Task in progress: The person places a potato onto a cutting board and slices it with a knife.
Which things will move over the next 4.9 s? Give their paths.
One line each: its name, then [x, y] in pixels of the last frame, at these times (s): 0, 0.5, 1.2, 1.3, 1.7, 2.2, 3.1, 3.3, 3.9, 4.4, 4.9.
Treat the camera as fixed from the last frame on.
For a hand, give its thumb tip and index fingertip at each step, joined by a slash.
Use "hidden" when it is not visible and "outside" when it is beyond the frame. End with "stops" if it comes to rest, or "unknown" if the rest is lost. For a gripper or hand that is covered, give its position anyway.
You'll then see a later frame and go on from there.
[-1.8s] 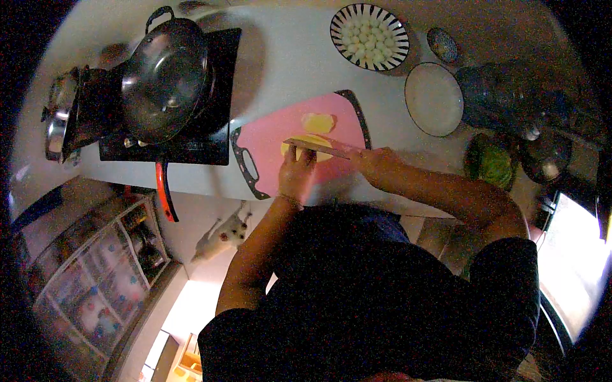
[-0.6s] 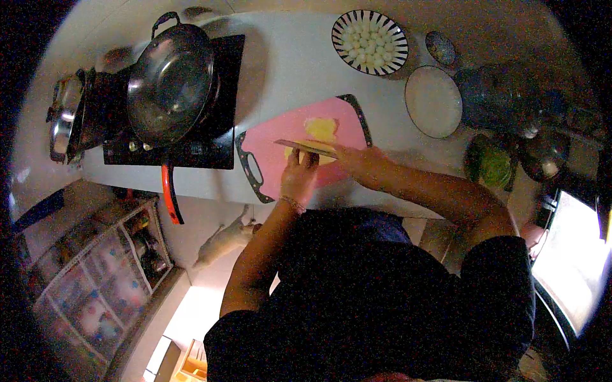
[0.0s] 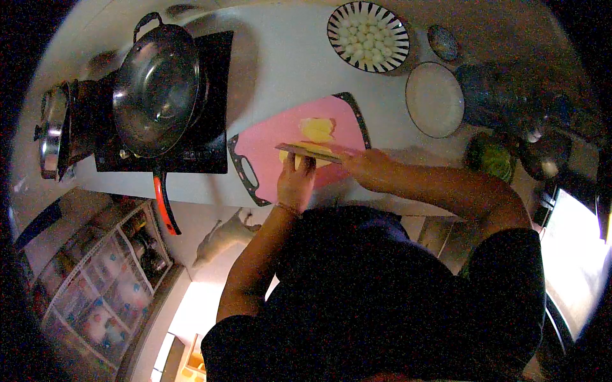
kitchen knife: [316, 154] [306, 144] [320, 161] [320, 160] [311, 162] [327, 161] [320, 160] [320, 160] [320, 160] [317, 157] [309, 153]
peeled potato: [308, 155] [308, 156] [308, 167] [308, 167] [308, 167] [308, 167] [306, 159] stops
left hand: [309, 171]/[311, 153] [310, 172]/[310, 157] [310, 153]/[314, 150] [310, 152]/[315, 149] [306, 146]/[311, 136] [315, 135]/[322, 120] [302, 173]/[304, 159] stops
right hand: [347, 165]/[331, 144] [337, 155]/[337, 148] [351, 166]/[340, 154] [350, 167]/[339, 154] [346, 169]/[344, 164] [357, 173]/[354, 167] [364, 179]/[352, 165] [364, 178]/[352, 165] [364, 178]/[357, 169] [356, 174]/[351, 166] [345, 165]/[336, 149]

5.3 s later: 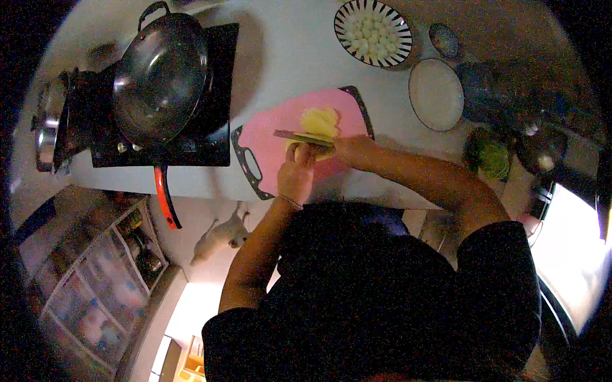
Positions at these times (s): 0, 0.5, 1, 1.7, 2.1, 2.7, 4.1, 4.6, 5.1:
kitchen knife: [310, 139] [317, 143] [330, 143] [329, 151] [328, 152] [321, 148] [329, 156] [325, 152] [314, 147]
left hand: [309, 164]/[311, 147] [310, 167]/[313, 152] [311, 133]/[310, 129] [311, 164]/[312, 150] stops
right hand: [339, 151]/[341, 146] [351, 154]/[348, 146] [353, 147]/[349, 138] [376, 173]/[359, 158] [372, 173]/[359, 160] [360, 163]/[350, 149] [374, 175]/[366, 163] [368, 170]/[358, 155] [350, 161]/[350, 154]

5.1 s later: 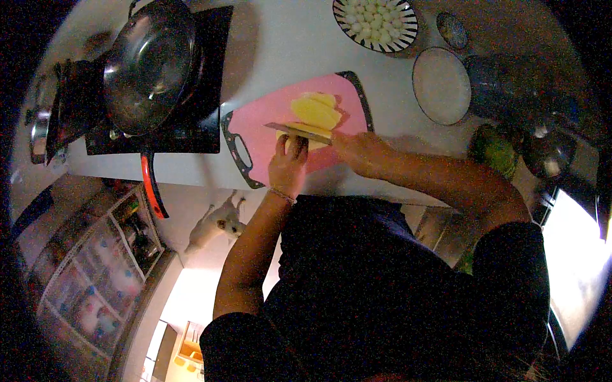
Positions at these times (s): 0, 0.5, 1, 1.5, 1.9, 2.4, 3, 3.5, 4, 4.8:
kitchen knife: [306, 135] [305, 122] [324, 147] [311, 140] [304, 136] [305, 122] [321, 148] [304, 135] [300, 130] [319, 149]
right hand: [344, 151]/[345, 143] [336, 138]/[335, 127] [370, 171]/[364, 158] [355, 158]/[347, 142] [343, 156]/[341, 146] [334, 141]/[333, 132] [364, 168]/[353, 150] [339, 154]/[337, 145] [332, 151]/[333, 139] [365, 172]/[354, 155]

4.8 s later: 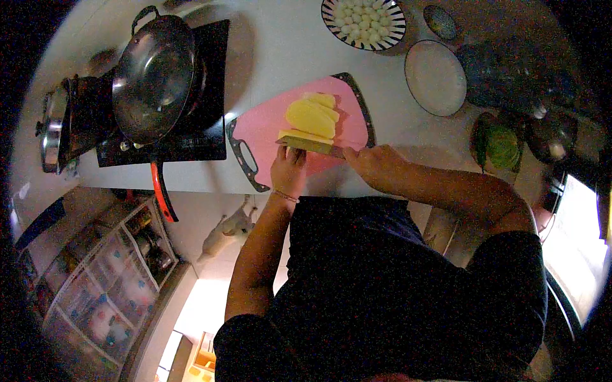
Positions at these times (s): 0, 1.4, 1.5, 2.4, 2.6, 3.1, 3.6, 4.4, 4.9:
kitchen knife: [317, 147] [303, 123] [301, 133] [305, 140] [299, 138] [298, 126] [307, 145] [303, 140] [302, 134]
right hand: [363, 167]/[352, 151] [328, 139]/[329, 129] [332, 152]/[326, 138] [342, 156]/[339, 148] [335, 152]/[337, 148] [320, 148]/[322, 134] [347, 163]/[340, 151] [345, 158]/[340, 147] [329, 148]/[329, 138]

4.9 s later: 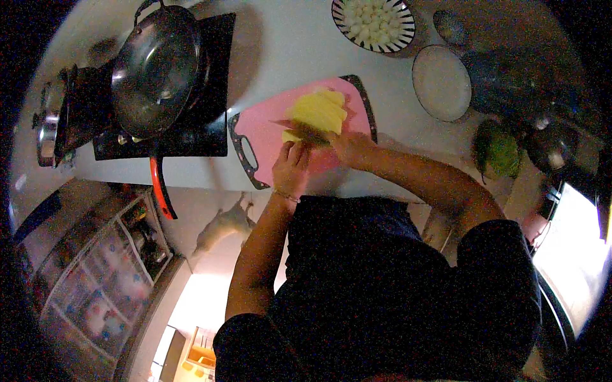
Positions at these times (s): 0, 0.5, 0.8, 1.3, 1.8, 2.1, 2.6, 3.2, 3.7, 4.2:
kitchen knife: [307, 132] [323, 149] [317, 148] [305, 140] [306, 124] [308, 143] [316, 148] [306, 140] [303, 132] [319, 150]
right hand: [334, 147]/[334, 137] [370, 172]/[362, 159] [357, 166]/[347, 153] [344, 160]/[340, 148] [333, 140]/[335, 132] [346, 162]/[342, 150] [353, 163]/[347, 153] [337, 157]/[336, 148] [330, 146]/[329, 136] [357, 168]/[350, 155]

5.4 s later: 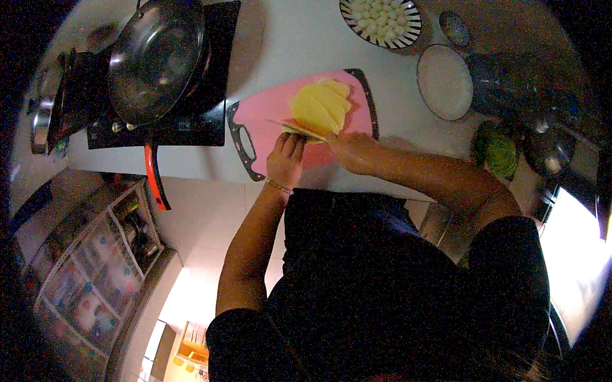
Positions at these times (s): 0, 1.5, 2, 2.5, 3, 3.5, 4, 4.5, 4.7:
kitchen knife: [304, 131] [328, 134] [324, 146] [323, 148] [315, 143] [306, 135] [295, 126] [325, 144] [325, 145]
left hand: [300, 150]/[301, 138] [308, 143]/[304, 137] [313, 148]/[303, 140] [319, 150]/[301, 141] [314, 148]/[302, 140] [313, 146]/[301, 139] stops
right hand: [339, 149]/[336, 140] [366, 158]/[365, 152] [369, 170]/[362, 160] [367, 174]/[359, 160] [356, 168]/[351, 154] [341, 153]/[333, 141] [325, 150]/[326, 142] [358, 164]/[353, 155] [363, 168]/[358, 159]

